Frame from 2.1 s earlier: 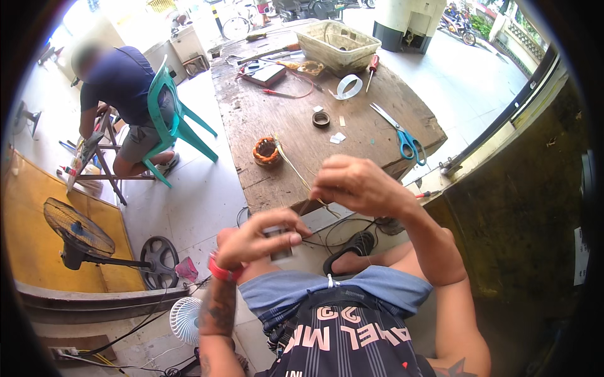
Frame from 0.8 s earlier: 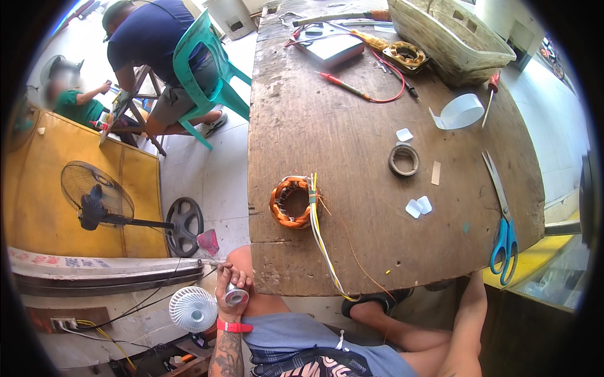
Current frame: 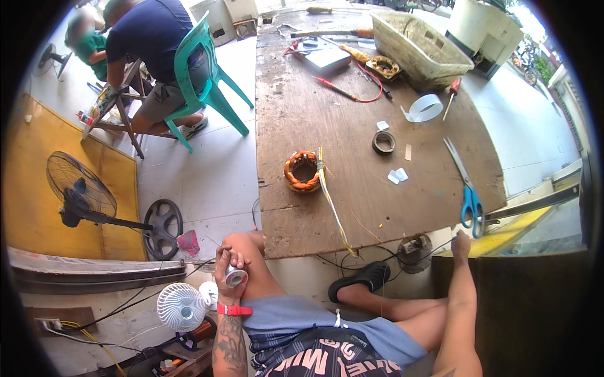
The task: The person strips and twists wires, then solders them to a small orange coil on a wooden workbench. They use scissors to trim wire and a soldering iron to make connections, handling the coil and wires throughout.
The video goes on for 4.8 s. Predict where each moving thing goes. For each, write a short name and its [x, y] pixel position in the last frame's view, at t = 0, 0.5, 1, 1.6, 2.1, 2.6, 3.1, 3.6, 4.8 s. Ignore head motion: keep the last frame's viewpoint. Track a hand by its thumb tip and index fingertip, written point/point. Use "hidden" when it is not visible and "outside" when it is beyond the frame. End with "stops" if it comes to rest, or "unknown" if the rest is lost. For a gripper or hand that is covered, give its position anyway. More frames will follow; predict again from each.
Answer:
white spool of solder wire: [235, 276] [229, 277] [254, 217] [296, 180] [319, 147] [333, 153] stops
red and black soldering iron: hidden [494, 235] hidden [453, 215] [438, 221] [430, 223] [425, 225] [419, 225] [418, 225]
left hand: [222, 253]/[228, 246] [223, 245]/[229, 238] [267, 160]/[275, 154] [308, 142]/[310, 141] [328, 127]/[326, 121] [326, 120]/[330, 113] [326, 175]/[327, 166] [331, 179]/[332, 171] [331, 180]/[332, 172]
right hand: [458, 236]/[457, 234] [491, 225]/[503, 220] unknown

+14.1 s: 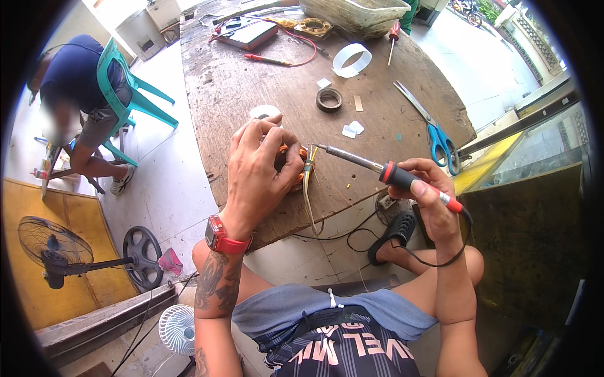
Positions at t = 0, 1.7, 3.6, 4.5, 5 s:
left hand: [294, 150]/[290, 142] [295, 150]/[290, 142] [295, 150]/[292, 141] [293, 141]/[293, 132] [287, 139]/[292, 128]

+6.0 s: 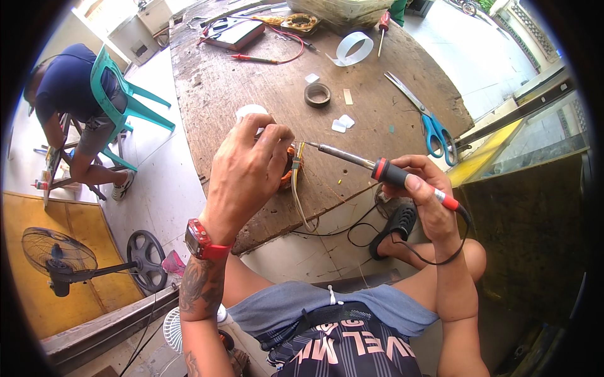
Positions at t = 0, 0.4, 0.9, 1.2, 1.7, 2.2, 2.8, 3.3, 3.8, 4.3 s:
left hand: [284, 146]/[284, 137] [286, 144]/[285, 132] [281, 145]/[287, 126] [280, 145]/[290, 126] [288, 137]/[292, 127] [282, 142]/[292, 124] [283, 142]/[294, 125] [283, 140]/[293, 124] [295, 138]/[293, 129] [287, 135]/[286, 122]

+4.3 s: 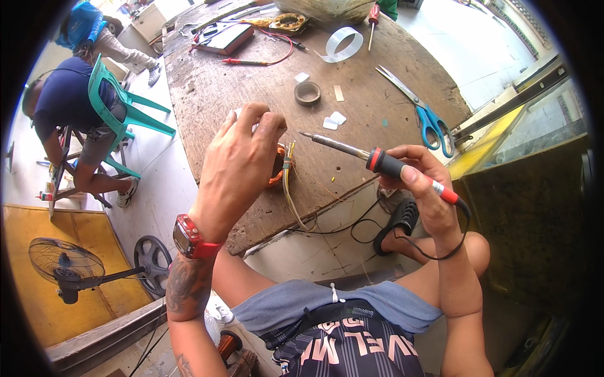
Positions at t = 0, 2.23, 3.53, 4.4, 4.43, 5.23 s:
left hand: [277, 136]/[276, 123] [276, 141]/[277, 129] [273, 134]/[273, 124] [261, 137]/[258, 128] [261, 137]/[259, 129] [271, 139]/[271, 131]

